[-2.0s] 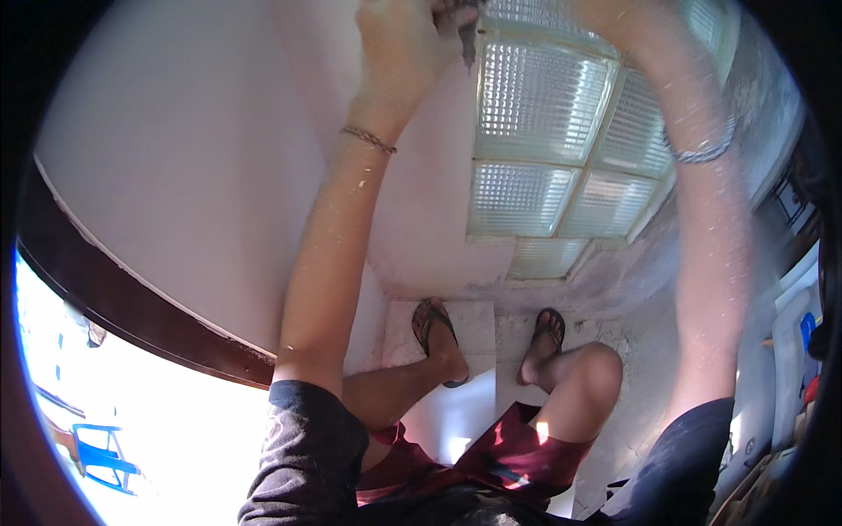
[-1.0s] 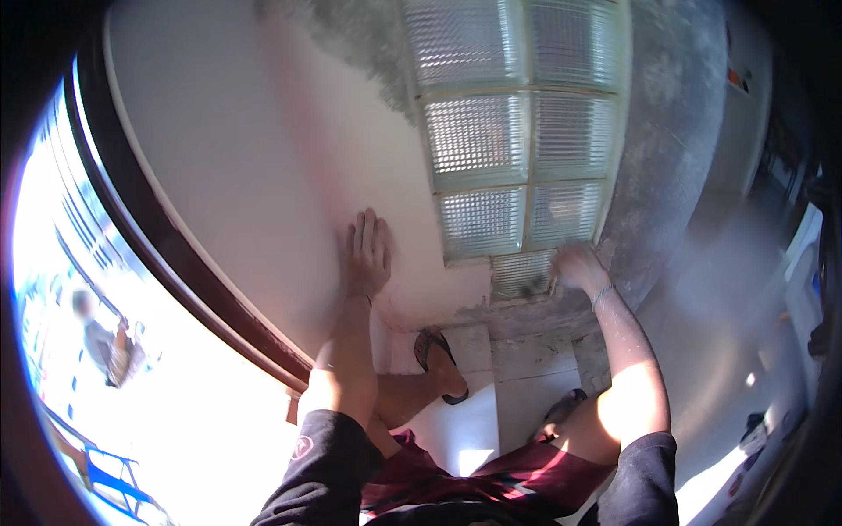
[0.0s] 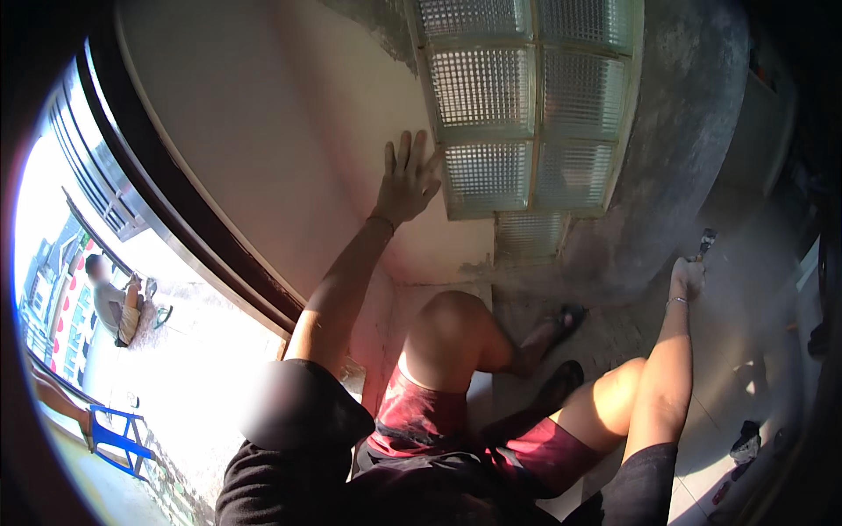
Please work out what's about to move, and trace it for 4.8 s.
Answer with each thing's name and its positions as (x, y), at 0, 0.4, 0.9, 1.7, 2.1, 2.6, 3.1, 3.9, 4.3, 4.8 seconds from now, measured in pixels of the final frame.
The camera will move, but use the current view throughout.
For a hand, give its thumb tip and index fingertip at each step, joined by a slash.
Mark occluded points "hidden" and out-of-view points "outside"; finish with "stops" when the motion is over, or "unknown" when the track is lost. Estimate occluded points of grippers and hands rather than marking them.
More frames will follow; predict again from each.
metal scraper with yellow handle: (701, 251) (727, 220) (598, 97) (422, 25) (424, 27) (429, 36) (428, 36) (427, 19) (421, 37) (424, 29)
left hand: (439, 182)/(442, 148) (429, 220)/(449, 207) (441, 42)/(434, 28) (435, 53)/(425, 45) (432, 53)/(422, 45) (440, 61)/(426, 54) (431, 52)/(429, 39) (399, 70)/(376, 48) stops
right hand: (687, 265)/(696, 267) (705, 223)/(724, 230) (611, 80)/(620, 80) (412, 4)/outside (414, 3)/outside (421, 18)/outside (421, 2)/outside outside (419, 8)/outside (419, 3)/outside

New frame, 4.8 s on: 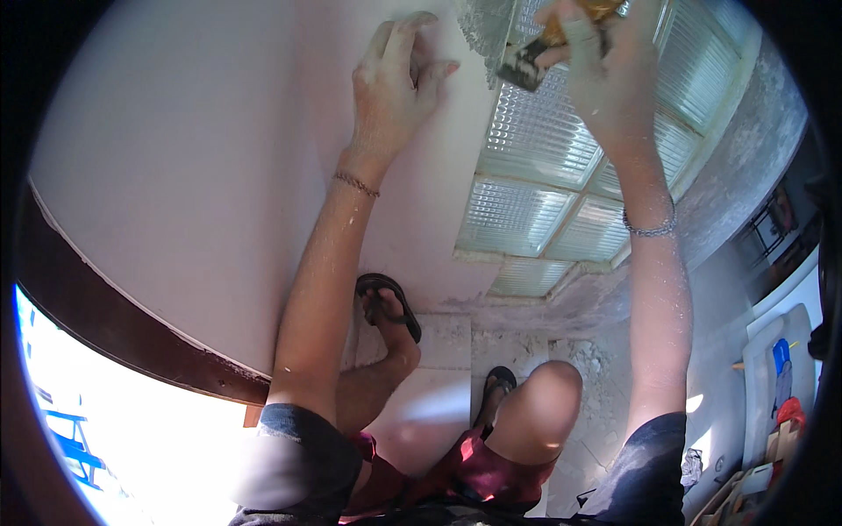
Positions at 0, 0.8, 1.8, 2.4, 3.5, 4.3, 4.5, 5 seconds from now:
metal scraper with yellow handle: (553, 33) (563, 31) (559, 147) (532, 159) (535, 149) (516, 148) (518, 147) (527, 162)
left hand: (456, 66)/(434, 22) (452, 61)/(433, 21) (543, 98)/(568, 143) (510, 117)/(550, 155) (505, 112)/(558, 149) (497, 99)/(539, 148) (497, 104)/(539, 150) (500, 118)/(543, 151)
right hand: outside (574, 12)/outside (584, 172)/(589, 147) (531, 184)/(528, 163) (537, 174)/(528, 150) (514, 167)/(503, 140) (517, 171)/(503, 154) (517, 192)/(545, 136)

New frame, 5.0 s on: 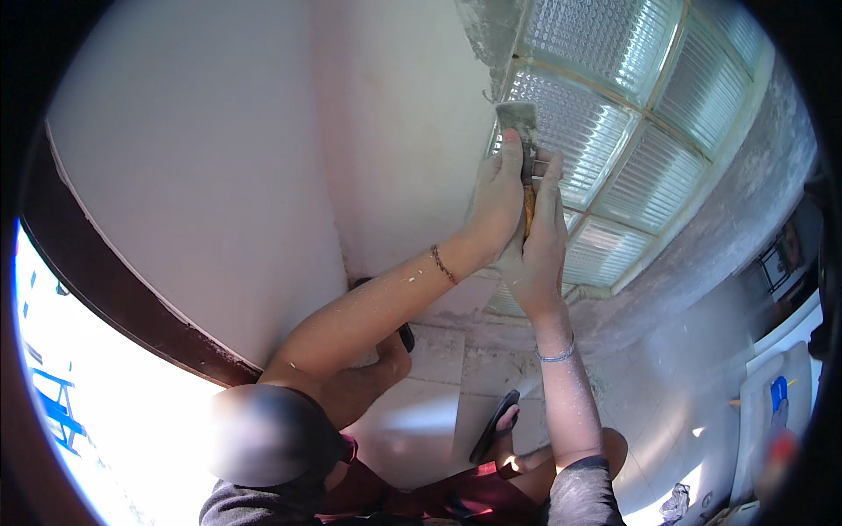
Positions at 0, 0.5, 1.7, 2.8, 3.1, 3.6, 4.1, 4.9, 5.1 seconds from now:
metal scraper with yellow handle: (529, 176) (512, 170) (507, 125) (505, 151) (506, 144) (492, 112) (515, 169) (494, 156) (486, 156)
left hand: (505, 130)/(547, 166) (493, 124)/(541, 164) (492, 85)/(539, 142) (496, 106)/(533, 164) (496, 94)/(536, 158) (470, 61)/(528, 108) (493, 119)/(549, 158) (477, 113)/(514, 154) (472, 114)/(502, 144)
right hand: (517, 205)/(548, 150) (501, 201)/(523, 146) (487, 164)/(513, 109) (490, 184)/(508, 135) (489, 178)/(508, 127) (492, 145)/(497, 92) (506, 204)/(522, 159) (489, 192)/(505, 148) (478, 190)/(497, 146)

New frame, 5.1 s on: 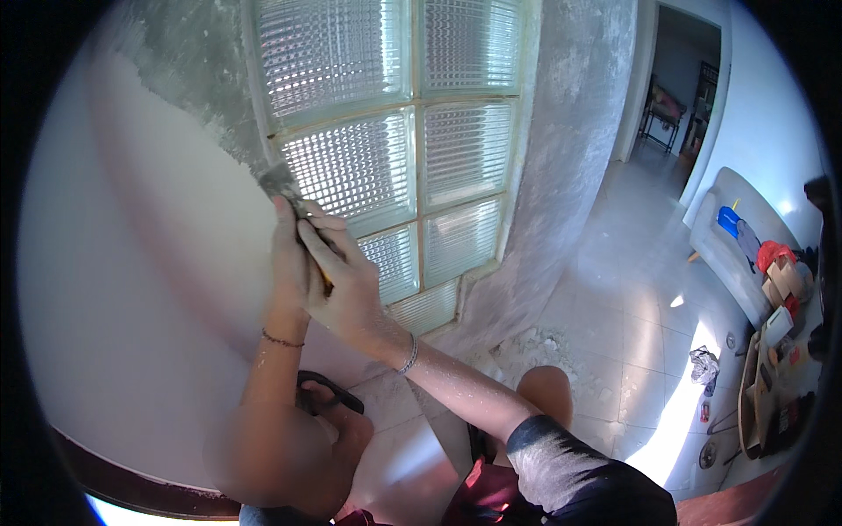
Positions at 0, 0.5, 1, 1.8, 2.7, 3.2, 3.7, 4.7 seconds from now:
metal scraper with yellow handle: (303, 229) (321, 208) (320, 209) (315, 203) (352, 215) (353, 215) (311, 197) (355, 198)
left hand: (277, 199)/(313, 209) (292, 182)/(340, 195) (291, 182)/(339, 196) (282, 169)/(334, 188) (315, 191)/(372, 196) (315, 188)/(369, 195) (274, 177)/(330, 182) (316, 183)/(373, 173)
right hand: (311, 260)/(303, 218) (335, 243)/(321, 205) (336, 244)/(321, 208) (327, 240)/(313, 201) (368, 240)/(347, 214) (370, 242)/(349, 213) (333, 232)/(309, 199) (376, 217)/(347, 193)

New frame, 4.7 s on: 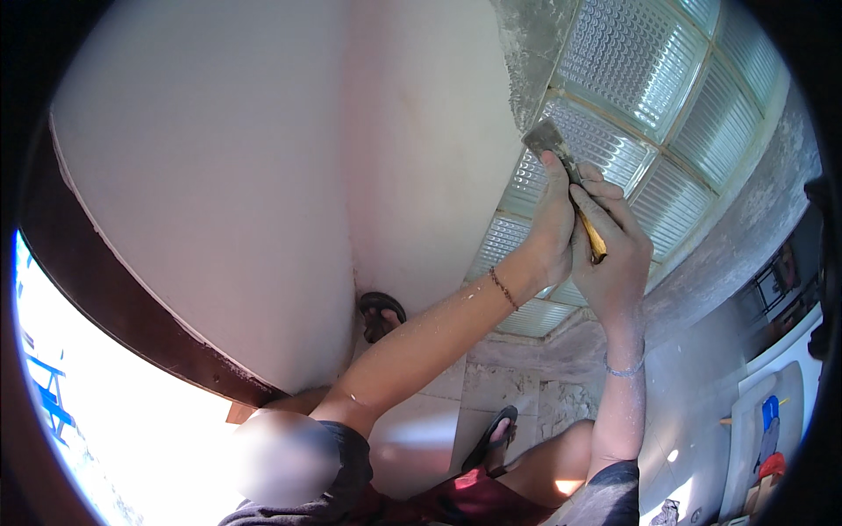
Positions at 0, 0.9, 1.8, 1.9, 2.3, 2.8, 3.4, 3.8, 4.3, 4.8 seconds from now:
metal scraper with yellow handle: (574, 191) (562, 191) (539, 191) (538, 190) (533, 186) (539, 180) (529, 186) (523, 184) (517, 196) (525, 195)
left hand: (540, 152)/(597, 180) (537, 145)/(587, 184) (521, 143)/(559, 185) (524, 142)/(559, 185) (519, 138)/(554, 180) (524, 135)/(560, 178) (518, 138)/(549, 179) (521, 131)/(548, 176) (515, 140)/(536, 179) (514, 156)/(537, 183)
right hand: (584, 220)/(576, 183) (564, 222)/(564, 186) (532, 225)/(539, 186) (531, 224)/(538, 186) (529, 220)/(536, 183) (530, 220)/(540, 183) (516, 222)/(530, 182) (509, 214)/(526, 174) (515, 213)/(511, 203) (518, 213)/(516, 199)

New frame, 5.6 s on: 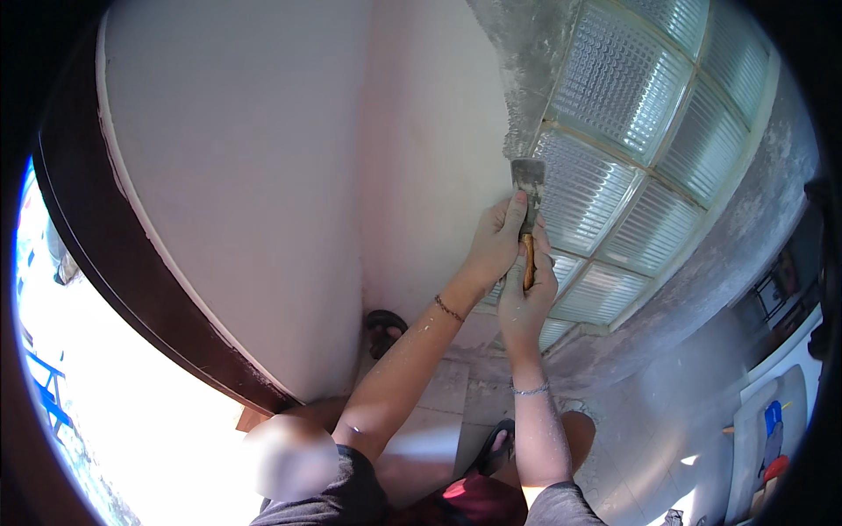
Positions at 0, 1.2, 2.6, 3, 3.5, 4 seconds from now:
metal scraper with yellow handle: (529, 225) (524, 208) (519, 197) (525, 175) (522, 212) (522, 194)
left hand: (519, 189)/(536, 219) (516, 173)/(534, 207) (516, 152)/(533, 190) (517, 135)/(535, 175) (516, 166)/(533, 198) (513, 159)/(533, 191)
right hand: (521, 248)/(534, 219) (516, 235)/(528, 205) (507, 220)/(516, 196) (507, 207)/(518, 182) (514, 230)/(528, 201) (510, 224)/(525, 193)

